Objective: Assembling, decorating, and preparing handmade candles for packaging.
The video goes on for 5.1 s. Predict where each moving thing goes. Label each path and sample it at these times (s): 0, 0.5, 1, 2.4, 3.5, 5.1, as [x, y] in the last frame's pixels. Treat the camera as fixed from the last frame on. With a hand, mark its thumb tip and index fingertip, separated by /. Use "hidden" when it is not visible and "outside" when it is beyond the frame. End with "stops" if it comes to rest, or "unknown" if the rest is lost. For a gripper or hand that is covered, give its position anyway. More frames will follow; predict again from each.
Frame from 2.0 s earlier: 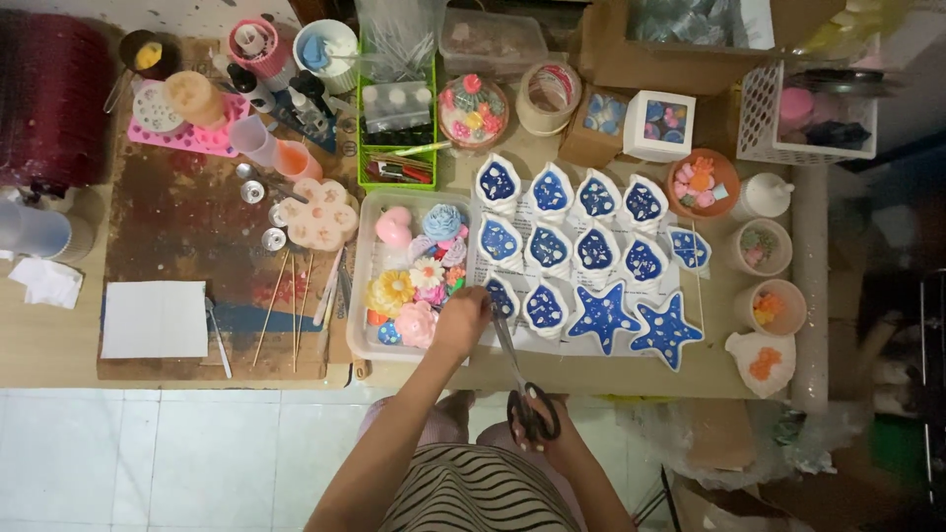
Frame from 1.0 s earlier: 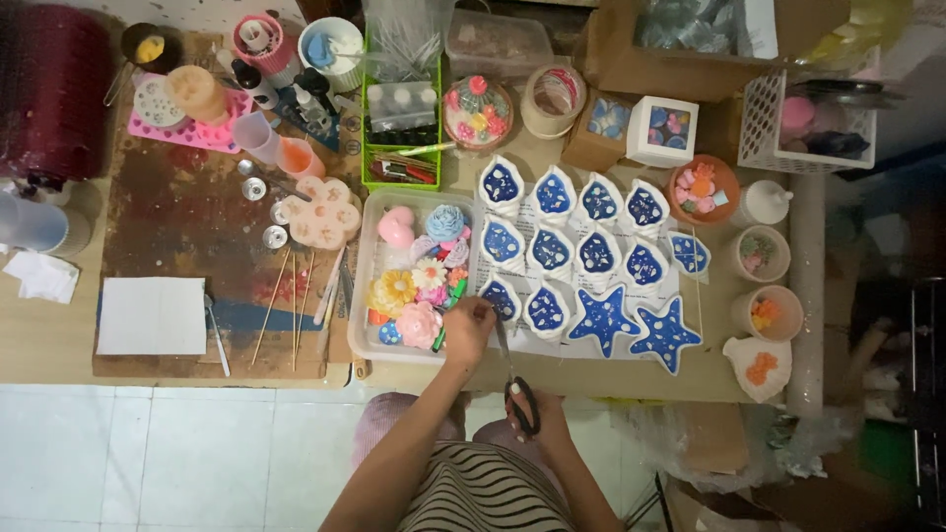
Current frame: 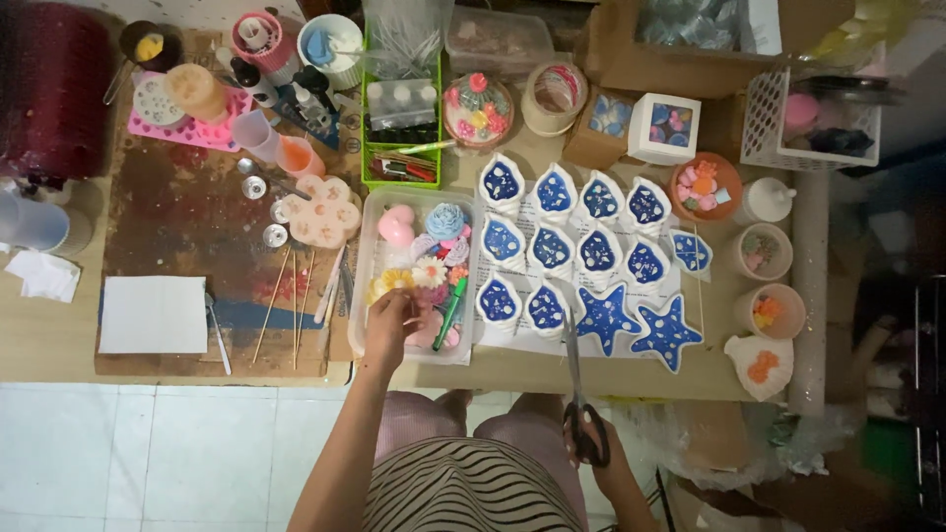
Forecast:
black-handled scissors: [578, 402] [577, 400] [576, 399] [556, 388] [611, 402] hidden
left hand: [404, 296]/[417, 294] [533, 315]/[541, 302] [537, 314]/[536, 309] [537, 313]/[534, 308] [425, 311]/[434, 321] [239, 70]/[255, 73]
right hand: [582, 411]/[566, 427] [586, 423]/[565, 434] [592, 413]/[562, 434] [558, 396]/[554, 413] [614, 416]/[600, 430] unknown

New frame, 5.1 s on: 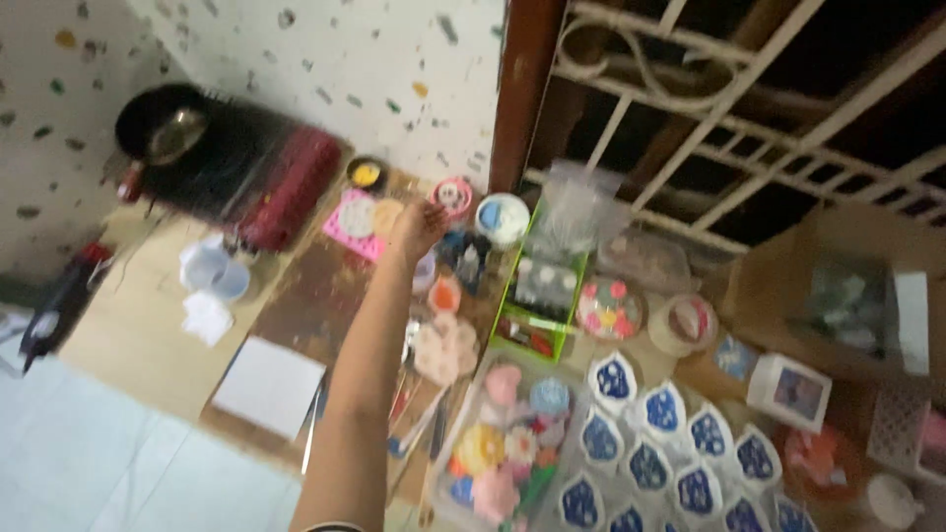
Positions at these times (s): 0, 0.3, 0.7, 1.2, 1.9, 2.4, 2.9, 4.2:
left hand: [428, 202]/[438, 207] [437, 181]/[441, 183] [470, 163]/[469, 172] [747, 463]/[757, 455] [738, 514]/[747, 498] [753, 523]/[755, 514] [744, 518]/[738, 506] [753, 518]/[748, 516]

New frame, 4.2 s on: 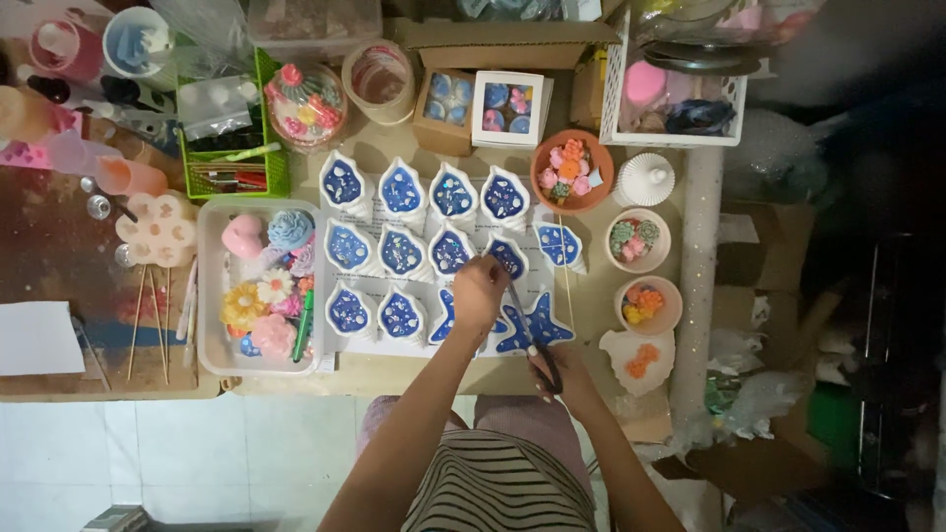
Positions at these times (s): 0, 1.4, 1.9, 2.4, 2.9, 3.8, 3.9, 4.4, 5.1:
black-handled scissors: [531, 340] hidden hidden [375, 394] [257, 350] [269, 353] stops
wooden skewer: [566, 272] hidden hidden hidden hidden [566, 281] [564, 280] [566, 285] [504, 339]
left hand: [503, 273]/[500, 273] [183, 213]/[198, 219] [58, 38]/[66, 43] outside [150, 350]/[163, 356] [556, 256]/[565, 250] [556, 255]/[565, 250] [557, 256]/[559, 254] [484, 318]/[492, 304]

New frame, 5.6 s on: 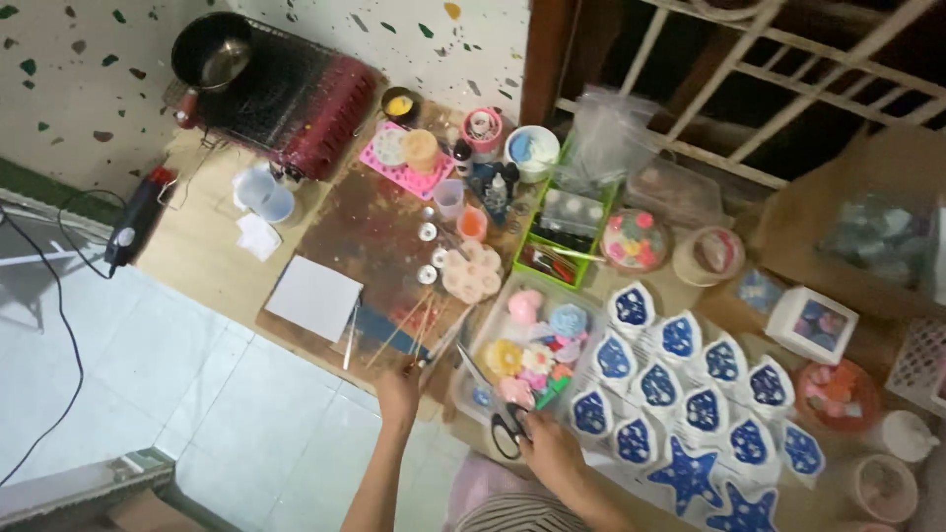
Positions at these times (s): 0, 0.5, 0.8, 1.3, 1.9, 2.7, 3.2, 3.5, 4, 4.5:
black-handled scissors: [495, 403] [483, 397] [487, 418] outside outside [790, 530] [798, 525] [793, 524] [792, 525] outside
left hand: [418, 362]/[417, 355] [395, 345]/[387, 341] [405, 327]/[406, 327] [776, 442]/[777, 436] [770, 437]/[765, 433] [769, 448]/[768, 443] [770, 451]/[770, 447] [807, 457]/[800, 450] stops
right hand: [524, 437]/[525, 417] [503, 432]/[510, 414] [505, 450]/[519, 429] outside outside outside outside outside [794, 531]/outside outside

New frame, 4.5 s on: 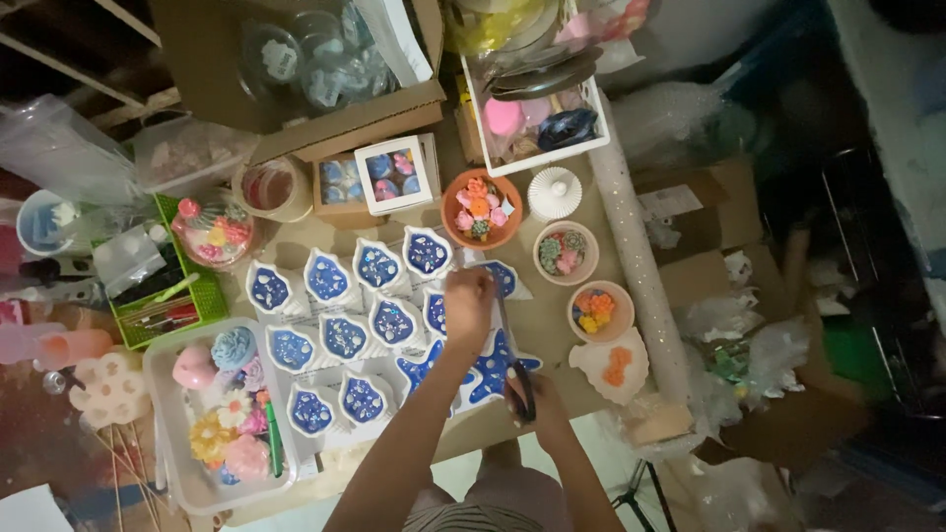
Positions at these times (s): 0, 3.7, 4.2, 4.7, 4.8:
black-handled scissors: [516, 369] [254, 451] stops
blue and white shell candle: [310, 411] [295, 406] outside outside outside
left hand: [490, 284]/[488, 283] outside outside outside outside
right hand: [515, 373]/[515, 398] [288, 440]/[299, 407] outside outside outside

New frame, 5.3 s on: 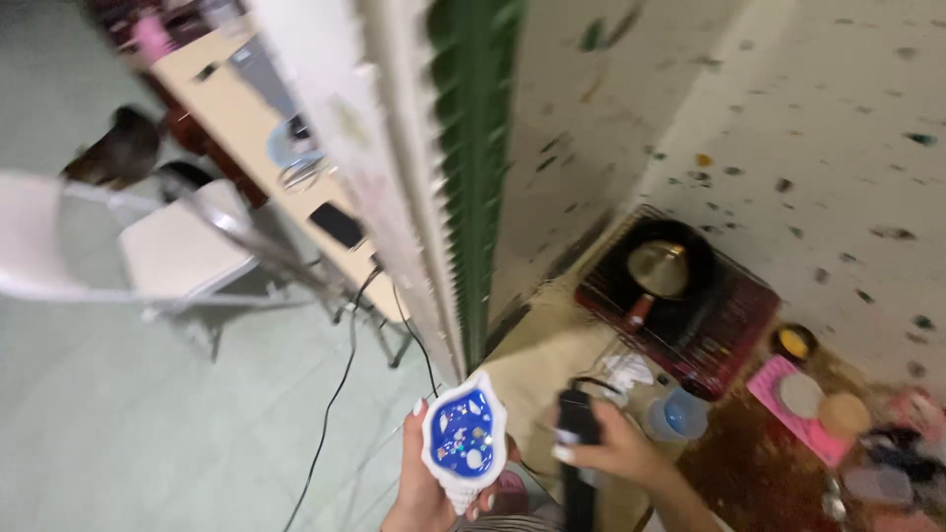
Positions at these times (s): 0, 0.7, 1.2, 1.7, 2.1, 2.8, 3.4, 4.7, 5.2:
blue and white shell candle: [464, 434] [633, 444] [649, 473] [657, 478] [662, 483] [663, 488] stops
black corded heat gun: [578, 451] outside [938, 519] [886, 522] outside [867, 526] [862, 511] [840, 507] [840, 502]
left hand: [414, 400]/[497, 420] [611, 376]/[657, 461] [640, 428]/[663, 495] [658, 434]/[693, 500] [662, 438]/[705, 497] [665, 439]/[701, 502] [665, 436]/[704, 496] stops
right hand: [561, 459]/[549, 425] outside outside [915, 518]/outside outside [878, 525]/outside [869, 507]/outside [842, 498]/[924, 480] [841, 495]/[916, 471]

